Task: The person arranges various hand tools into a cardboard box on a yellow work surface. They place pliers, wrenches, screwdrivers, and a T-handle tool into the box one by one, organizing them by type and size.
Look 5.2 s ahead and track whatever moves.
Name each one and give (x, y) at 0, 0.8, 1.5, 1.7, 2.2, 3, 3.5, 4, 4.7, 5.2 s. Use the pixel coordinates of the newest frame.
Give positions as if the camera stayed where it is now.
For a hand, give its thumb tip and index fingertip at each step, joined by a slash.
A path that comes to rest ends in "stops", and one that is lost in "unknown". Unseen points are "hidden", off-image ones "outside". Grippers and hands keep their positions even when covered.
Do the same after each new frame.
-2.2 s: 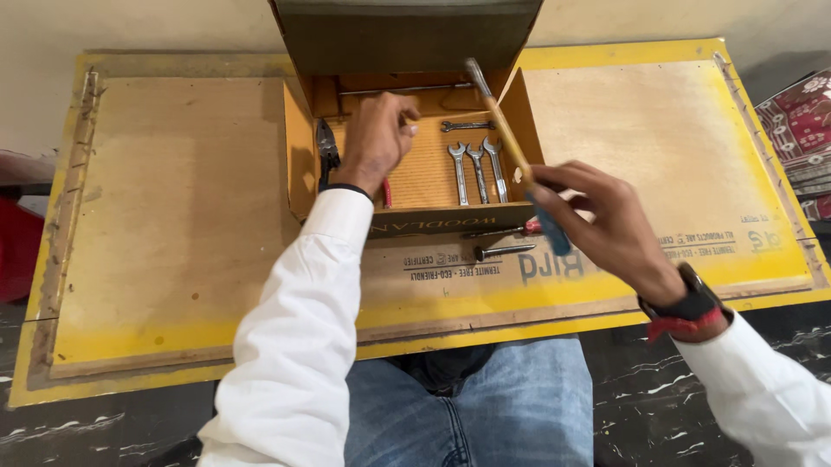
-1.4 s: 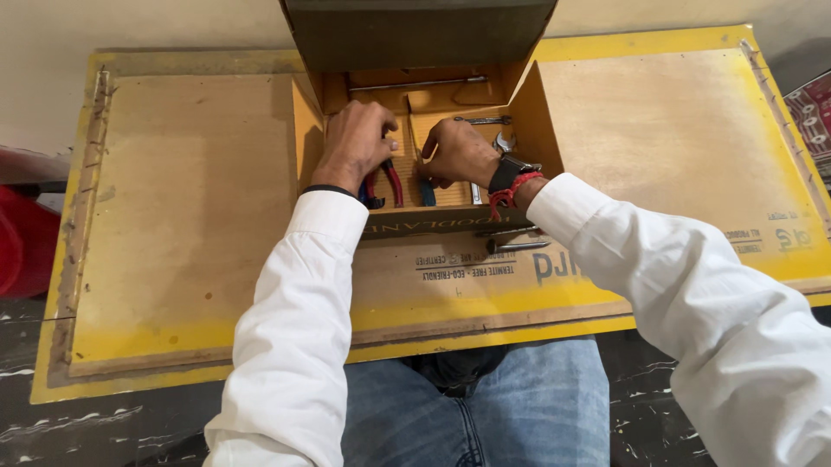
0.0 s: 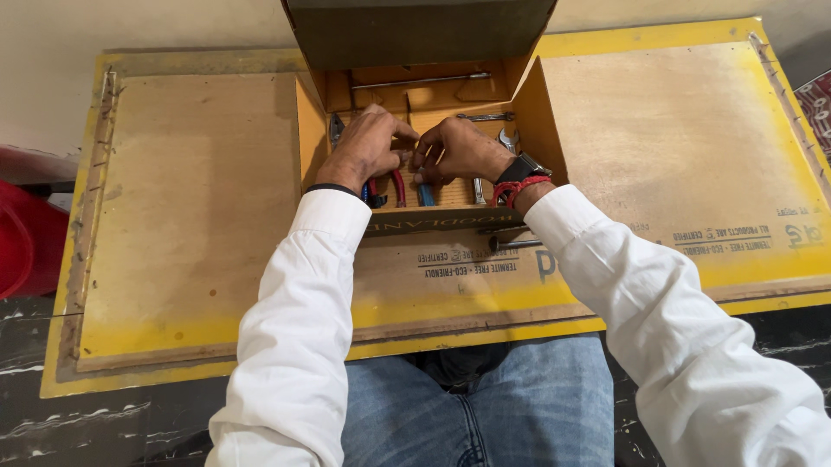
red-handled screwdriver: (539, 233) (539, 233) (539, 233) (537, 231) (532, 229) (559, 148) (449, 140) (443, 154) stops
right hand: (420, 179)/(420, 168) (414, 176)/(419, 168) (472, 141)/(477, 136) (517, 213)/(522, 209) (561, 234)/(555, 216) (553, 183)/(557, 160) (454, 164)/(464, 154) (436, 171)/(459, 168) (441, 176)/(443, 156) (443, 181)/(446, 163)

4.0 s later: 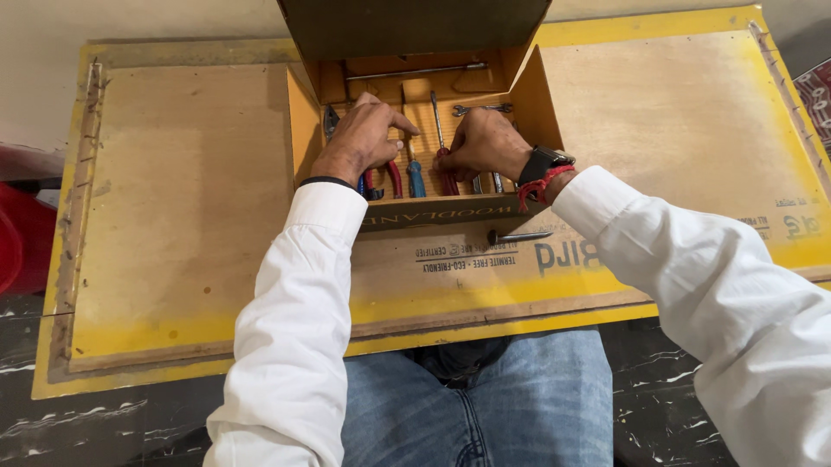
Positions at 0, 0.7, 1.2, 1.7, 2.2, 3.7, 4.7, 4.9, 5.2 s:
flat dark metal file: hidden hidden hidden hidden hidden (460, 144) (426, 140) stops
left hand: (390, 152)/(416, 131) (399, 154)/(417, 134) (386, 152)/(417, 134) (387, 147)/(414, 133) (392, 145)/(414, 133) (380, 136)/(397, 107) (385, 135)/(400, 108) (387, 137)/(400, 110) (392, 141)/(403, 113)
right hand: (436, 164)/(459, 160) (440, 168)/(442, 148) (442, 174)/(445, 156) (430, 119)/(435, 114) (347, 335)/(341, 308) (465, 144)/(470, 132) (418, 133)/(438, 126) stops

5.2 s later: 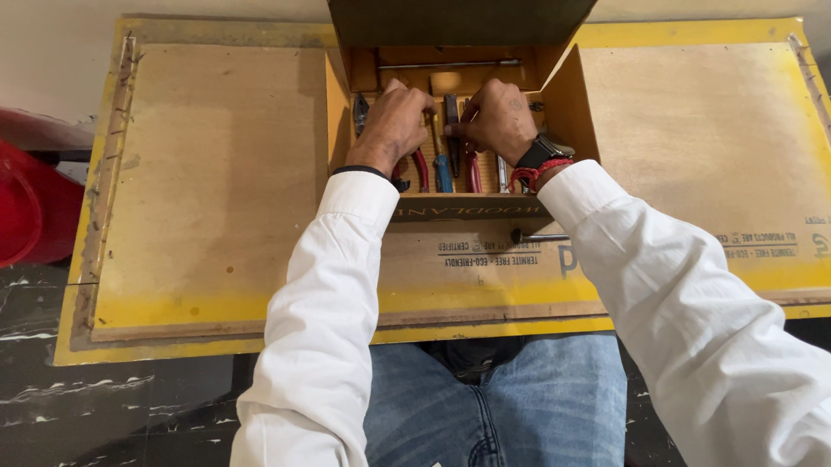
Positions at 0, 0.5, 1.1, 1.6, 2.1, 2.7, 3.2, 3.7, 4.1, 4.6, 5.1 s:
large nail-shaped metal punch: (540, 237) (540, 237) (536, 238) (540, 226) (499, 145) (486, 161) stops
left hand: (420, 134)/(433, 107) (413, 139)/(432, 113) (414, 135)/(433, 112) (412, 135)/(431, 112) (412, 134)/(431, 114) (412, 136)/(433, 114) (416, 137)/(433, 117) (416, 136)/(431, 118) (415, 137)/(432, 116) (421, 126)/(426, 113) (424, 106)/(423, 94)
right hand: (447, 127)/(471, 120) (474, 104)/(481, 103) (538, 254)/(539, 232) (535, 238)/(535, 231) (501, 130)/(502, 127) (483, 151)/(495, 145) (486, 152)/(496, 150) (486, 150)/(495, 148) (498, 109)/(502, 108) (521, 105)/(527, 103) (516, 113)/(525, 111)

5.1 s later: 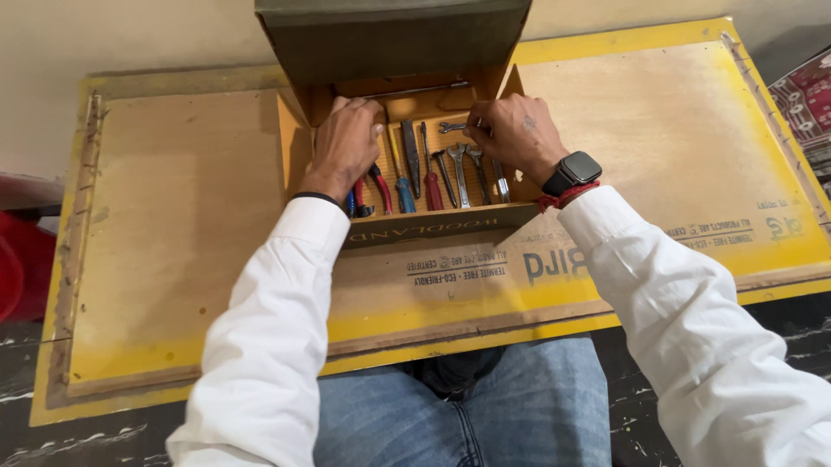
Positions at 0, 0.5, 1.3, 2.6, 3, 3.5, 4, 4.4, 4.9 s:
T-handle socket wrench: (405, 91) (405, 91) (405, 95) (416, 206) (425, 275) (425, 257) stops
left hand: (379, 128)/(378, 116) (357, 117)/(363, 99) (349, 112)/(350, 117) (335, 237)/(345, 227) (367, 305)/(382, 282) (371, 288)/(388, 263) (380, 215)/(379, 200) (351, 124)/(335, 99) (342, 123)/(326, 97)

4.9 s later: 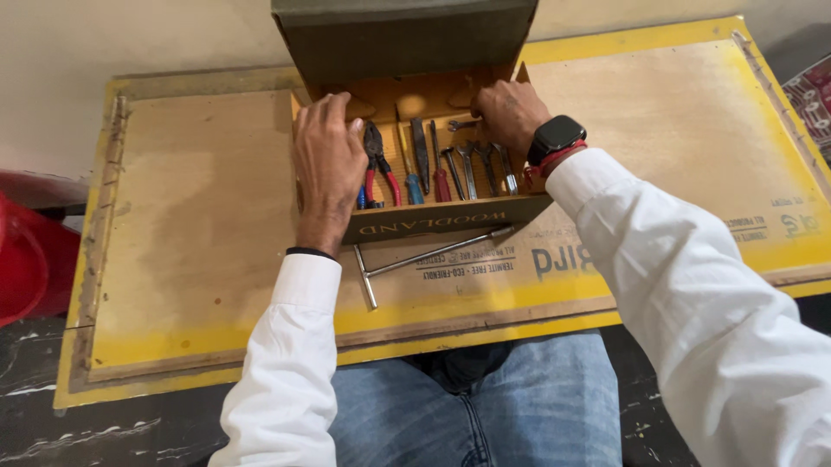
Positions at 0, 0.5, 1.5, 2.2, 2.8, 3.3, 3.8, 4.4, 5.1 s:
large nail-shaped metal punch: (454, 174) (454, 174) (454, 174) (454, 174) (454, 174) (452, 166) (455, 152) (484, 217) (448, 242)
small steel spanner: (475, 122) (472, 122) (514, 220) (528, 257) stops
left hand: (359, 118)/(344, 94) (359, 121)/(348, 102) (362, 125)/(349, 106) stops
right hand: (477, 126)/(482, 116) (478, 118)/(476, 115) (519, 225)/(519, 211) (533, 261)/(539, 254) (483, 157)/(481, 142) (449, 163)/(448, 142) (458, 136)/(449, 111) (468, 220)/(460, 185) (461, 262)/(444, 240)

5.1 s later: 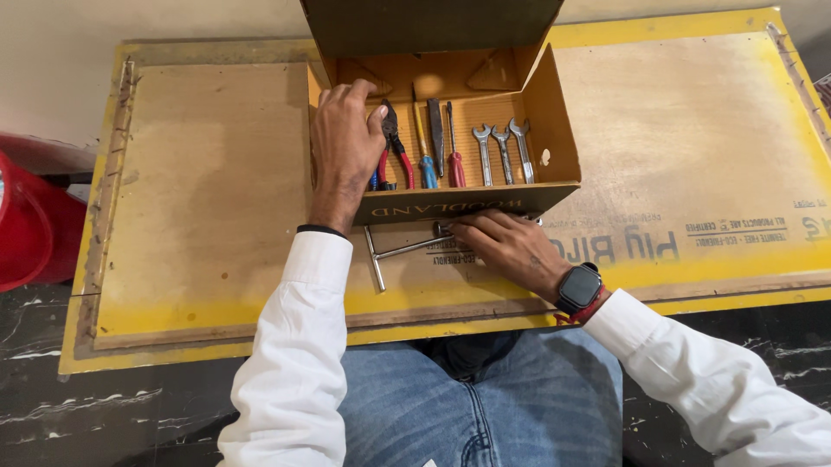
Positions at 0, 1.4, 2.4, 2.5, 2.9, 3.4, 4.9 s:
red-handled screwdriver: (453, 148) (453, 148) (453, 148) (453, 148) (453, 148) (453, 148) (467, 231)
right hand: (473, 251)/(457, 227) (452, 217)/(455, 210) (486, 117)/(477, 113) (484, 117)/(473, 114) (471, 116)/(453, 94) (470, 113)/(455, 95) (437, 264)/(408, 235)

